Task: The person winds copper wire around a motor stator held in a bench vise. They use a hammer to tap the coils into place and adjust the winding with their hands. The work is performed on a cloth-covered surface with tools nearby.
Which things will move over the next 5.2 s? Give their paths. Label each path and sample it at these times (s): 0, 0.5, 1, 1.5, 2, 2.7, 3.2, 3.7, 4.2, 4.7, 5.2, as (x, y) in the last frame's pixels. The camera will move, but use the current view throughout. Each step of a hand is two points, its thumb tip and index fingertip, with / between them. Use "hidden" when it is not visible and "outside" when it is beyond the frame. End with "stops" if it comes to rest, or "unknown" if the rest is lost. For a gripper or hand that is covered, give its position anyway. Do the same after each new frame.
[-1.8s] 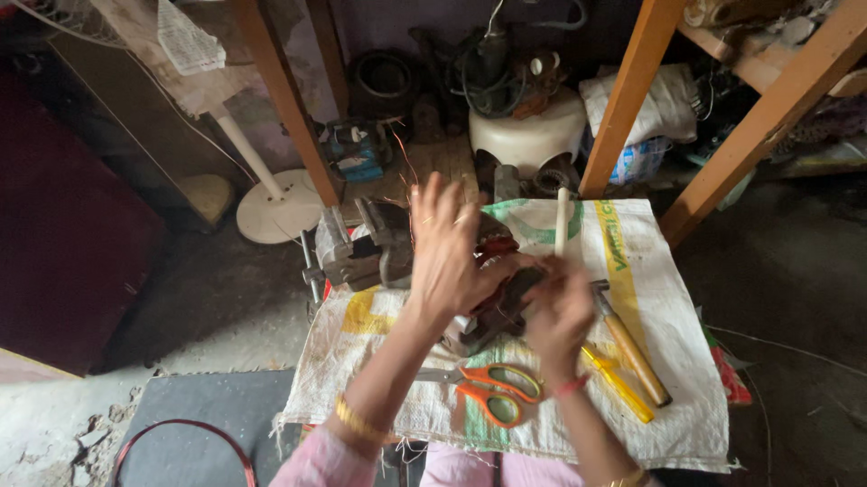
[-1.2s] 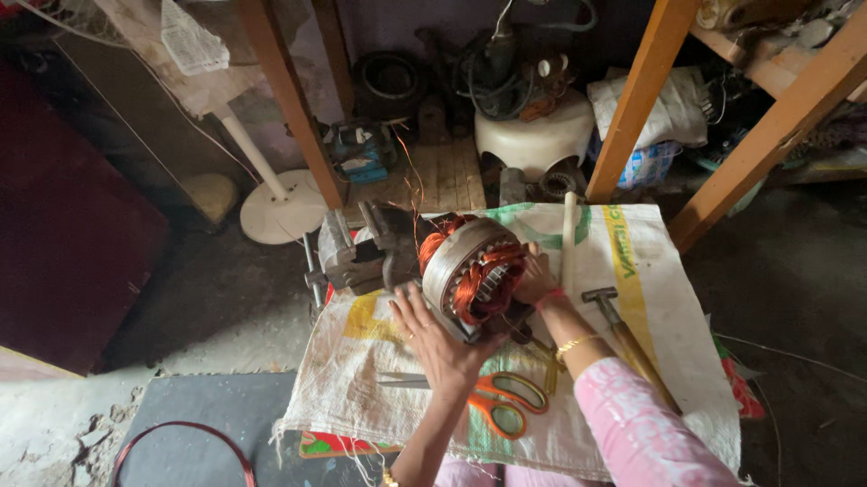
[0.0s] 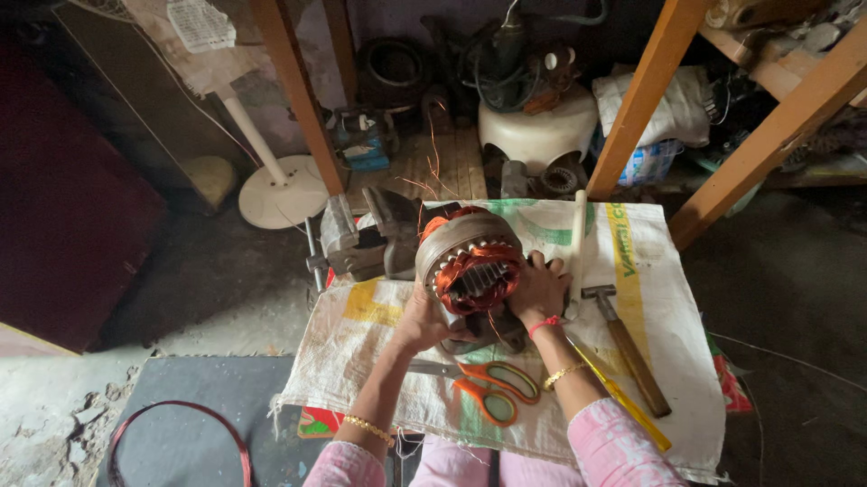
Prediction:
left hand: (481, 340)/(448, 257) (414, 300)/(414, 265) (412, 274)/(412, 262) (529, 230)/(531, 202) (527, 238)/(521, 229) (525, 239)/(515, 230) stops
right hand: (510, 279)/(516, 263) (497, 308)/(505, 296) (467, 298)/(477, 281) (470, 296)/(478, 283) (468, 297)/(474, 284) (474, 289)/(479, 287) (479, 283)/(483, 288) (470, 301)/(477, 292) (480, 283)/(486, 278) (477, 295)/(479, 291) (482, 299)/(489, 284)

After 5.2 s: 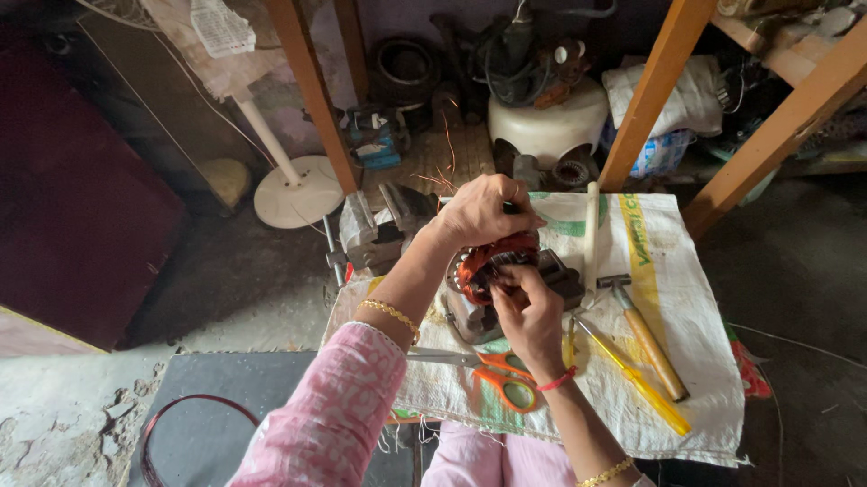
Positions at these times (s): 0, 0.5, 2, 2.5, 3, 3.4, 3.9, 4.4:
right hand: (496, 287)/(502, 272) (490, 294)/(507, 270) (497, 297)/(502, 287) (504, 308)/(516, 277) (497, 308)/(514, 276) (502, 296)/(512, 278) (516, 305)/(520, 268) (510, 299)/(505, 285)

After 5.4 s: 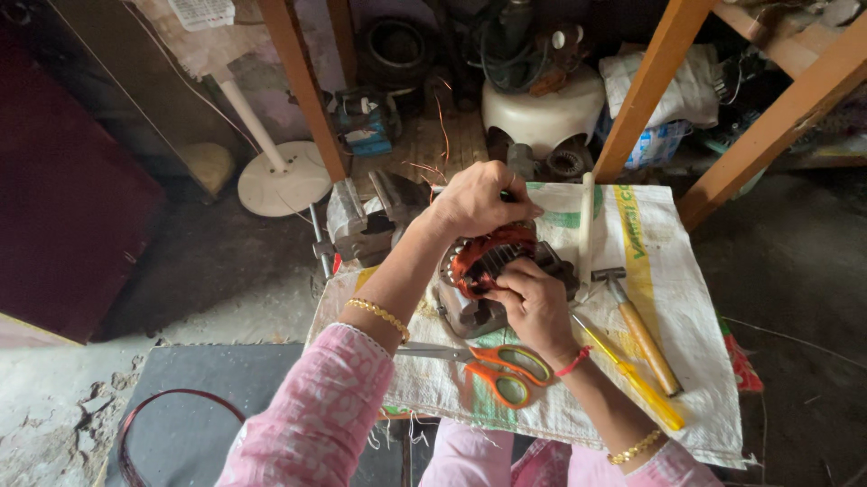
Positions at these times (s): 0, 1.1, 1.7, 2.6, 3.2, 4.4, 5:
right hand: (492, 289)/(495, 282) (525, 295)/(522, 259) (520, 288)/(507, 277) (509, 290)/(506, 283) (477, 302)/(496, 253) (457, 305)/(457, 274) (490, 319)/(496, 259)

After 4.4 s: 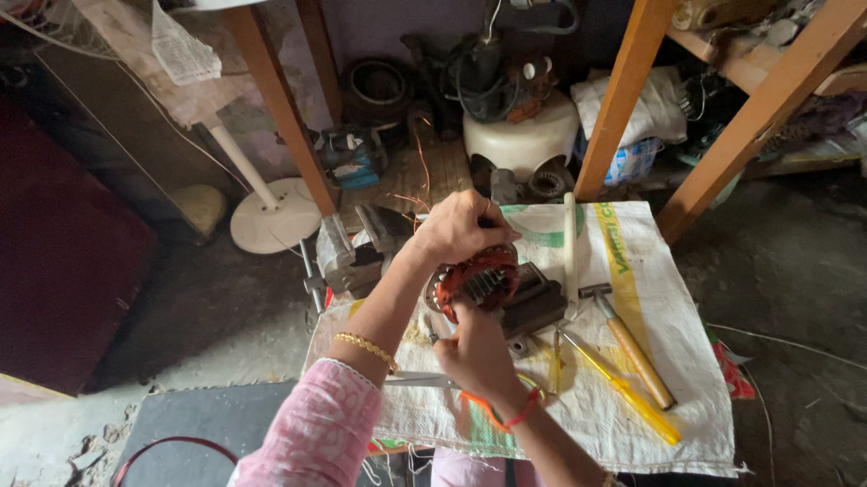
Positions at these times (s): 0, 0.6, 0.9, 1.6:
right hand: (449, 333)/(447, 303) (482, 345)/(484, 285) (481, 357)/(471, 300) (506, 320)/(500, 296)

